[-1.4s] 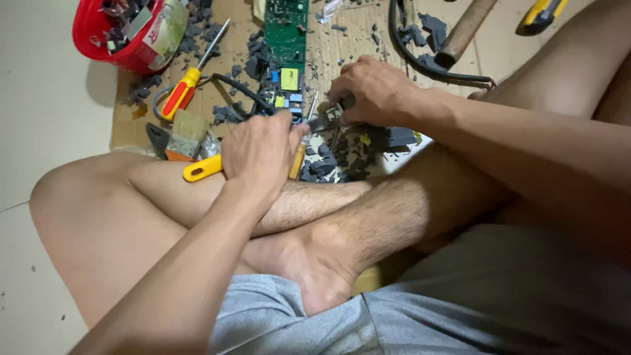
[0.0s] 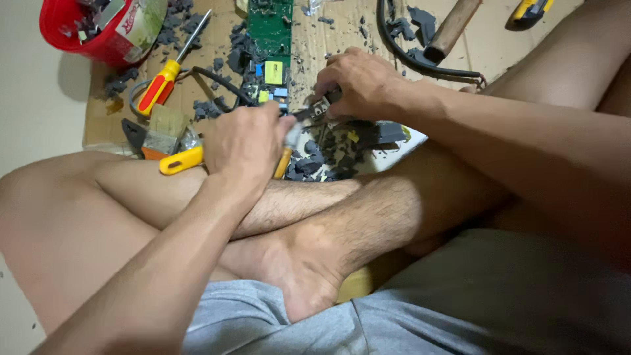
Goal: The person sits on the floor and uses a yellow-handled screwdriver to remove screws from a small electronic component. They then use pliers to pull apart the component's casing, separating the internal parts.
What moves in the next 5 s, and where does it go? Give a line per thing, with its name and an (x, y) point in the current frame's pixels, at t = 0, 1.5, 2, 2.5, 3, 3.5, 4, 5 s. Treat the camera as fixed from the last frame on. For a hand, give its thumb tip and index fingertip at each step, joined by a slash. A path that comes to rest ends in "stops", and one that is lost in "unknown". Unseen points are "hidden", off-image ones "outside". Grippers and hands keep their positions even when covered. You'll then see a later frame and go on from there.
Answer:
yellow-handled knife: (240, 140) (243, 141) (246, 140) (247, 142) (238, 133) (241, 112) (272, 84) (242, 133)
small black and metal electronic component: (325, 102) (328, 101) (328, 100) (328, 98) (328, 84) (352, 73) (323, 86) (307, 91)
left hand: (295, 119)/(270, 130) (299, 122)/(272, 130) (302, 122)/(277, 127) (312, 132)/(282, 133) (285, 110)/(267, 116) (271, 84)/(265, 91) (290, 72)/(285, 59) (270, 83)/(269, 67)
right hand: (329, 114)/(316, 98) (333, 112)/(319, 92) (337, 108)/(318, 94) (337, 108)/(318, 93) (334, 94)/(335, 81) (327, 65)/(333, 65) (301, 42)/(284, 67) (306, 69)/(288, 86)

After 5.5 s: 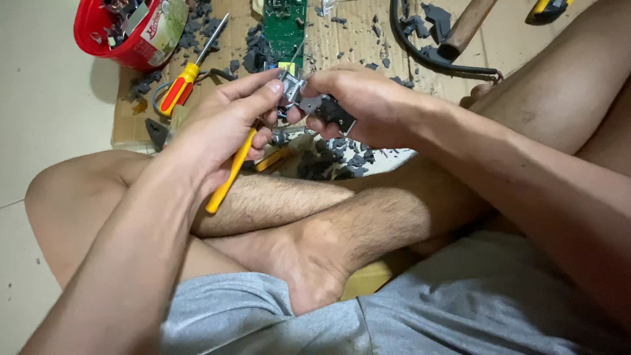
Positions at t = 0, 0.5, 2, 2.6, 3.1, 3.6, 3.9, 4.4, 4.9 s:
yellow-handled knife: (252, 133) (278, 91) (256, 81) (293, 145) (299, 149) (294, 149) (295, 149) (295, 149) (294, 140)
small black and metal electronic component: (315, 101) (319, 101) (342, 76) (342, 94) (345, 97) (340, 98) stops
left hand: (283, 88)/(285, 70) (289, 86)/(284, 69) (292, 94)/(241, 59) (299, 100)/(311, 123) (320, 107)/(322, 124) (307, 105)/(315, 121) (306, 111)/(311, 129) (309, 108)/(315, 123) (307, 109)/(306, 126)
right hand: (302, 93)/(294, 102) (301, 86)/(293, 103) (349, 85)/(351, 85) (350, 95)/(357, 101) (344, 104)/(357, 106) (340, 103)/(354, 107) (338, 105)/(351, 108) stops

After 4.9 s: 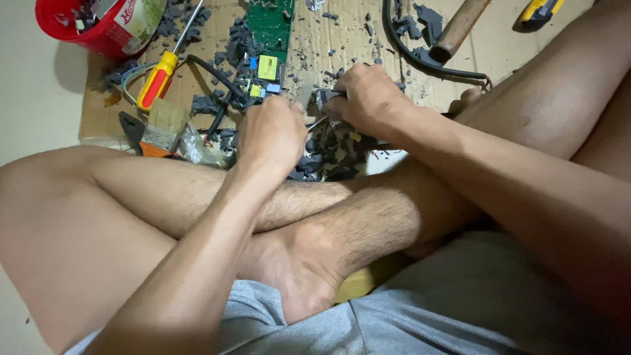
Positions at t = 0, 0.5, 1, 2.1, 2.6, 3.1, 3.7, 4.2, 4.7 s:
yellow-handled knife: (284, 140) (284, 134) (278, 136) (295, 109) (295, 105) (297, 100) (274, 154) (275, 162) (279, 153)
left hand: (299, 108)/(297, 126) (297, 106)/(294, 123) (286, 102)/(280, 120) (287, 130)/(289, 112) (292, 130)/(286, 115) (286, 125)/(284, 108) (297, 119)/(298, 128) (288, 129)/(293, 136) (294, 130)/(295, 141)
right hand: (327, 106)/(343, 107) (326, 107)/(346, 106) (331, 106)/(334, 100) (327, 106)/(347, 106) (325, 113)/(331, 108) (329, 107)/(333, 110) (325, 97)/(332, 97) (327, 99)/(337, 98) (330, 102)/(334, 108)

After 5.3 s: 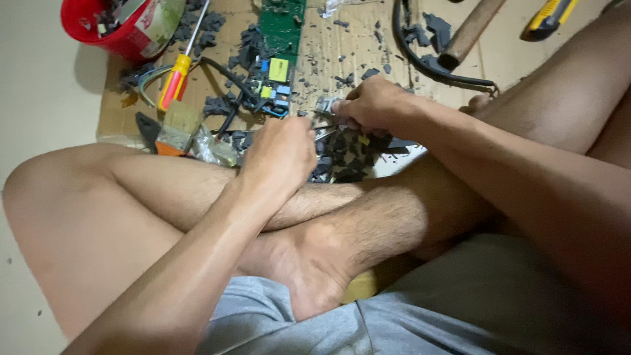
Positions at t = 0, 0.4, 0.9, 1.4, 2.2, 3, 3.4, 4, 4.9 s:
right hand: (339, 107)/(344, 117) (339, 105)/(344, 114) (339, 104)/(349, 107) (338, 105)/(351, 100) (339, 106)/(348, 100) (345, 103)/(347, 116) stops

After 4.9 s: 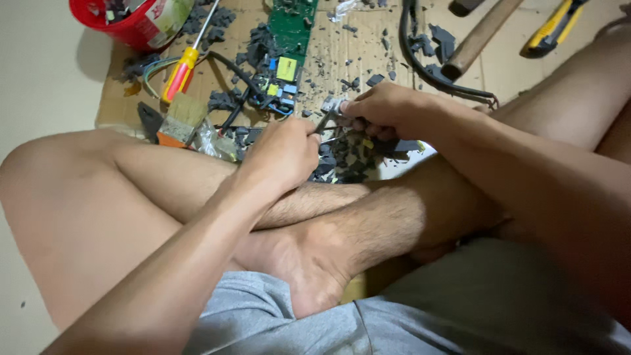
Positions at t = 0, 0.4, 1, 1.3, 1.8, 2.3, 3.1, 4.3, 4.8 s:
yellow-handled knife: (292, 156) (290, 163) (294, 160) (297, 162) (300, 161) (299, 155) (293, 148) (309, 153) (310, 154)
left hand: (314, 138)/(319, 146) (311, 136)/(321, 142) (320, 143)/(324, 151) (316, 136)/(319, 139) (317, 134)/(323, 139) (318, 133)/(321, 136) (310, 126)/(313, 135) (327, 124)/(333, 144) (328, 126)/(336, 147)
right hand: (348, 104)/(351, 121) (350, 107)/(355, 125) (352, 106)/(353, 123) (351, 108)/(354, 125) (351, 108)/(352, 124) (350, 110)/(351, 125) (348, 108)/(350, 126) (346, 107)/(350, 108) (346, 103)/(349, 103)

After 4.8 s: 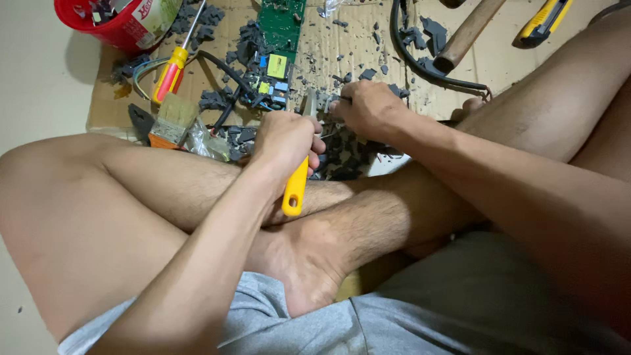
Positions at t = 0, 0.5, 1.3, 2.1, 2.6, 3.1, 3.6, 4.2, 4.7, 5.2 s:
yellow-handled knife: (302, 153) (290, 145) (291, 138) (290, 148) (276, 146) (286, 132) stops
small black and metal electronic component: (335, 101) (333, 84) (329, 106) (332, 97) (330, 87) (328, 106) stops
left hand: (319, 123)/(327, 144) (301, 110)/(313, 120) (313, 119)/(307, 116) (295, 105)/(301, 115) (287, 118)/(285, 105) (298, 120)/(291, 131) (281, 137)/(284, 135) (289, 140)/(292, 130) (303, 145)/(301, 148) (300, 148)/(292, 148)
right hand: (338, 100)/(341, 99) (335, 91)/(343, 99) (341, 110)/(341, 114) (335, 105)/(337, 106) (336, 86)/(341, 98) (330, 103)/(336, 119) (334, 99)/(337, 114) (337, 101)/(338, 115) (335, 102)/(339, 109) (335, 101)/(337, 107)

